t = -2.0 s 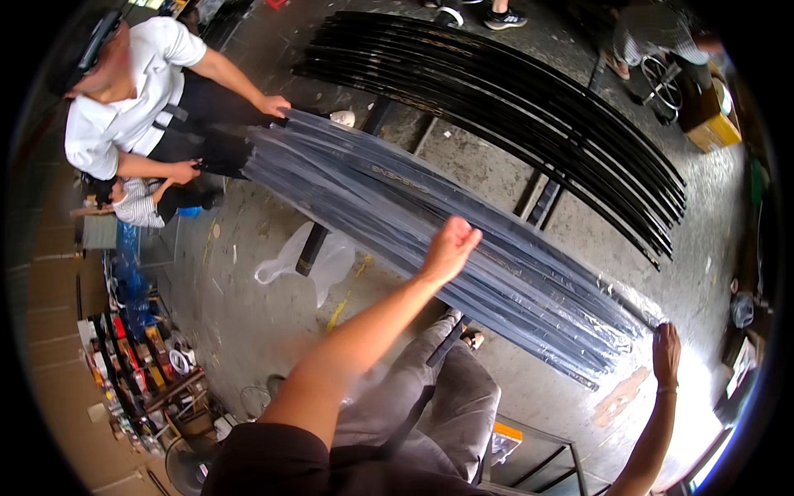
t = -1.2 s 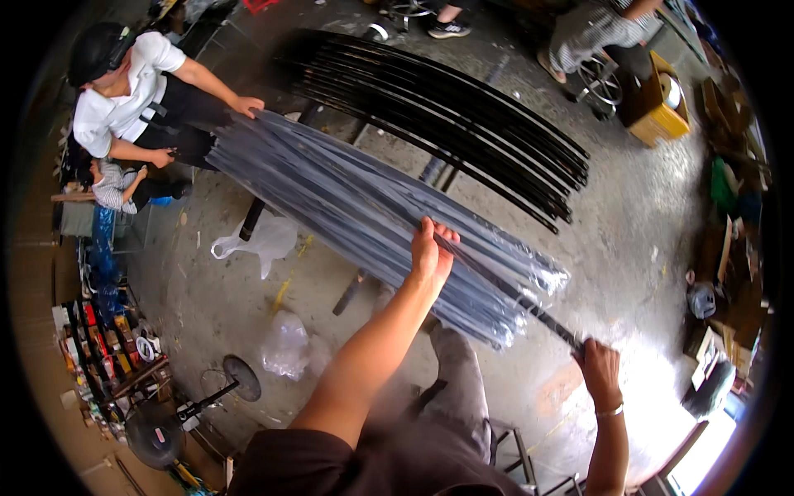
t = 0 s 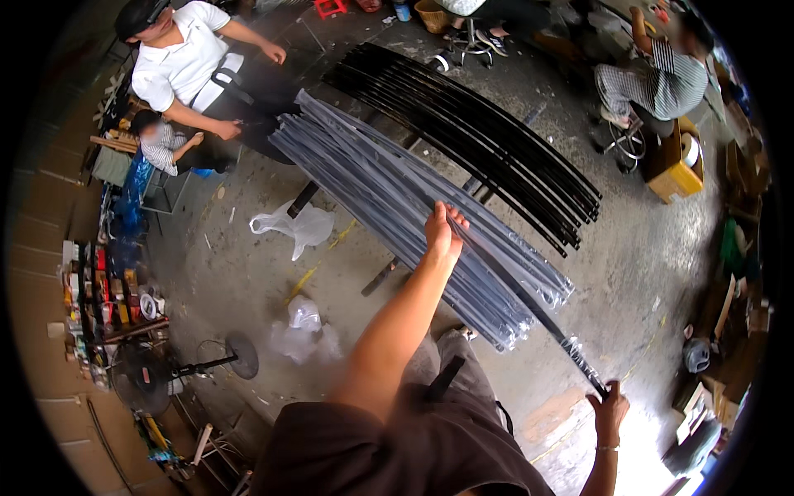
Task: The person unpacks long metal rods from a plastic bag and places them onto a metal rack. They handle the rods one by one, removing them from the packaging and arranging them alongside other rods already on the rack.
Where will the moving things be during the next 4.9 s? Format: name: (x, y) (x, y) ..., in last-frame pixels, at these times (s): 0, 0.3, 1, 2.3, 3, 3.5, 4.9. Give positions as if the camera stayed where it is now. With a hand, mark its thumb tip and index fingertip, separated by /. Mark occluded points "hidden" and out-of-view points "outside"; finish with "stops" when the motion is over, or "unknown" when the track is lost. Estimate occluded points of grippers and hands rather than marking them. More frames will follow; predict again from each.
long curved black metal rod: (444, 216) (444, 203) (433, 172) (445, 179) (483, 183) (465, 201) (464, 187)
left hand: (439, 199)/(451, 208) (432, 180)/(442, 189) (418, 148)/(425, 157) (426, 156)/(431, 160) (463, 258)/(466, 263) (469, 246)/(472, 249) (481, 208)/(487, 213)
right hand: (589, 397)/(609, 386) (603, 395)/(612, 392) (598, 365)/(607, 365) (622, 366)/(632, 371) (630, 354)/(637, 357) (559, 282)/(570, 286) (596, 273)/(592, 264)

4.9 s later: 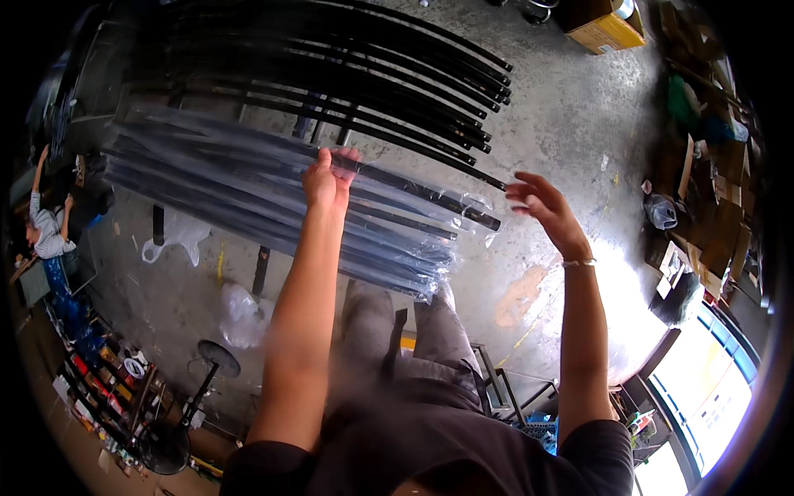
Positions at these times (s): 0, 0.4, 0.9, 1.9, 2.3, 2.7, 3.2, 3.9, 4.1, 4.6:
long curved black metal rod: (325, 156) (331, 160) (296, 152) (290, 153) (291, 154) (298, 161) (224, 79) (294, 226) (271, 232) (289, 115)
left hand: (323, 149)/(335, 149) (319, 150)/(336, 149) (347, 157)/(353, 158) (359, 162)/(361, 160) (399, 185)/(405, 184) (419, 206)/(416, 206) (345, 229)/(338, 227) (152, 312)/(147, 305) (120, 272)/(113, 261) (159, 205)/(130, 194)
right hand: (518, 205)/(511, 182) (504, 248)/(502, 247) (518, 237)/(523, 243) (540, 248)/(541, 246) (495, 250)/(491, 246) (491, 261)/(488, 254) (475, 221)/(479, 188) (686, 137)/(690, 107) (666, 192)/(667, 192) (580, 231)/(587, 233)

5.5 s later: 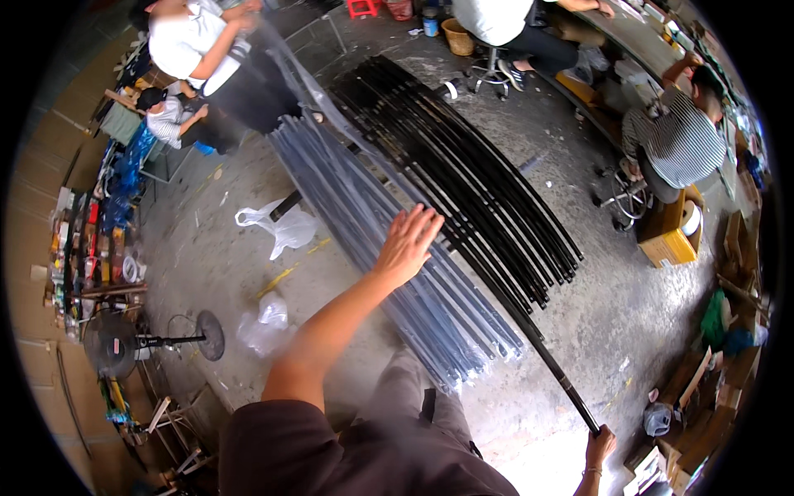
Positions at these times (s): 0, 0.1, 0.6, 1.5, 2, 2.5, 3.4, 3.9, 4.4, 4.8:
long curved black metal rod: (453, 238) (466, 272) (576, 356) (468, 208) (454, 195) (448, 192) hidden hidden hidden hidden
long curved black metal rod: hidden hidden hidden hidden (378, 232) (373, 237) (439, 166) (482, 237) (506, 260) (476, 225)
left hand: (426, 254)/(436, 218) (442, 260)/(464, 229) (550, 350)/(549, 337) (474, 258)/(460, 258) (403, 244)/(386, 243) (397, 243)/(385, 243) (470, 216)/(467, 225) (476, 201)/(477, 215) (488, 196)/(486, 206) (481, 203)/(481, 217)
right hand: (593, 432)/(598, 436) (597, 449)/(600, 454) (651, 482)/(668, 483) (539, 322)/(546, 320) (508, 265)/(515, 261) (505, 275)/(509, 261) (486, 336)/(495, 329) (526, 375)/(527, 371) (549, 376)/(531, 390) (534, 353)/(530, 353)

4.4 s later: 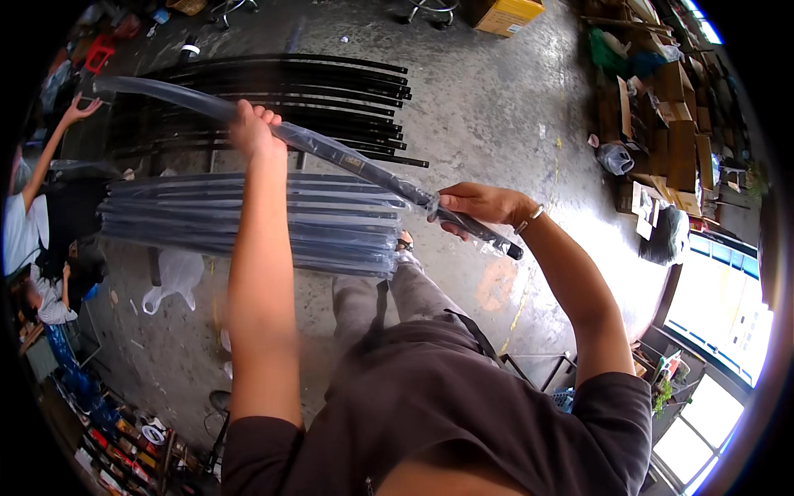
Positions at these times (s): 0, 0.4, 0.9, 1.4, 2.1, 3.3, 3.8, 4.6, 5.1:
long curved black metal rod: (292, 134) (245, 132) (207, 128) (240, 149) (560, 43) (241, 105) (249, 110) hidden hidden
long curved black metal rod: hidden hidden hidden hidden hidden hidden (209, 228) (234, 223) (243, 214)
left hand: (242, 99)/(249, 108) (240, 111)/(251, 120) (203, 112)/(213, 119) (218, 140)/(230, 138) (575, 10)/(555, 1) (245, 186)/(233, 190) (221, 218)/(215, 229) (176, 216)/(188, 219) (177, 228)/(193, 226)
right hand: (441, 198)/(440, 223) (410, 186)/(411, 188) (470, 222)/(473, 198) (527, 253)/(537, 241) (555, 267)/(563, 244) (350, 118)/(360, 110) (354, 118)/(346, 102) (412, 229)/(410, 212) (393, 182)/(394, 174)

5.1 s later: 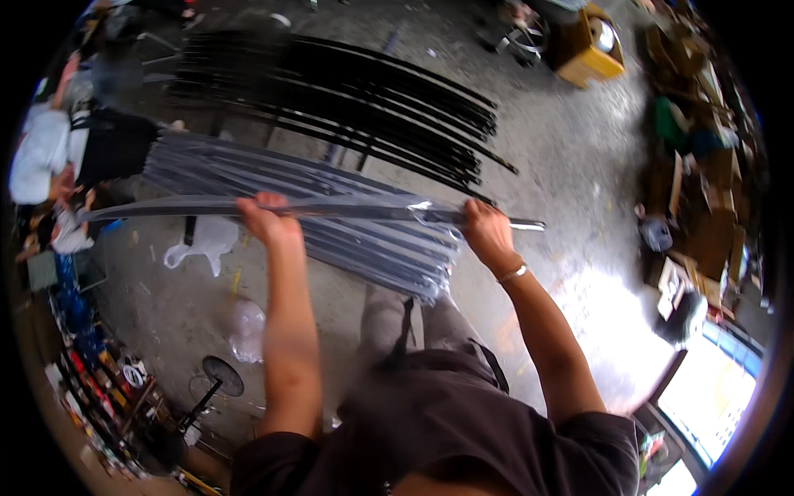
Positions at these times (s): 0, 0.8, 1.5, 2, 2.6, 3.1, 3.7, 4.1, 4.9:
long curved black metal rod: (316, 208) (301, 260) (277, 193) (232, 149) (445, 161) (709, 189) (494, 133) (358, 104) (372, 95)
left hand: (240, 200)/(257, 203) (167, 324)/(174, 316) (150, 182)/(160, 178) (148, 157)/(162, 150) (484, 200)/(484, 197) (728, 191)/(717, 183) (560, 186)/(548, 183) (387, 165)/(381, 141) (335, 277)/(326, 271)
right hand: (467, 220)/(472, 213) (518, 179)/(521, 172) (589, 253)/(593, 247) (566, 255)/(574, 249) (592, 329)/(603, 323) (557, 320)/(570, 294) (621, 262)/(644, 226) (478, 181)/(479, 170) (398, 110)/(391, 92)

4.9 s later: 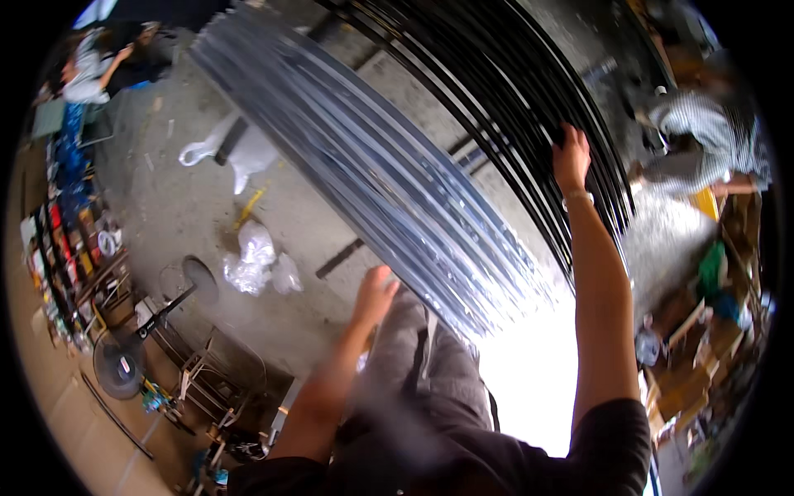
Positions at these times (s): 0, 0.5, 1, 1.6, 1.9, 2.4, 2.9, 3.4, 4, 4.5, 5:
long curved black metal rod: hidden (439, 152) (433, 150) (431, 168) (420, 171) (428, 177) (392, 83) (520, 214) (524, 187) (471, 129) (457, 115)
left hand: (397, 281)/(389, 267) (392, 276)/(386, 265) (410, 295)/(405, 286) (460, 212)/(468, 217) (479, 233)/(488, 236) (448, 202)/(467, 215) (380, 108)/(394, 98) (558, 293)/(556, 288) (523, 249)/(518, 238) (418, 274)/(419, 270) (431, 267)/(432, 264)
right hand: (561, 149)/(569, 127) (562, 257)/(557, 250) (538, 285)/(541, 277) (537, 341)/(546, 342) (531, 339)/(548, 336) (565, 389)/(581, 378) (565, 394)/(575, 395) (570, 416)/(574, 419) (585, 348)/(589, 344) (548, 258)/(554, 251) (528, 278)/(535, 261)

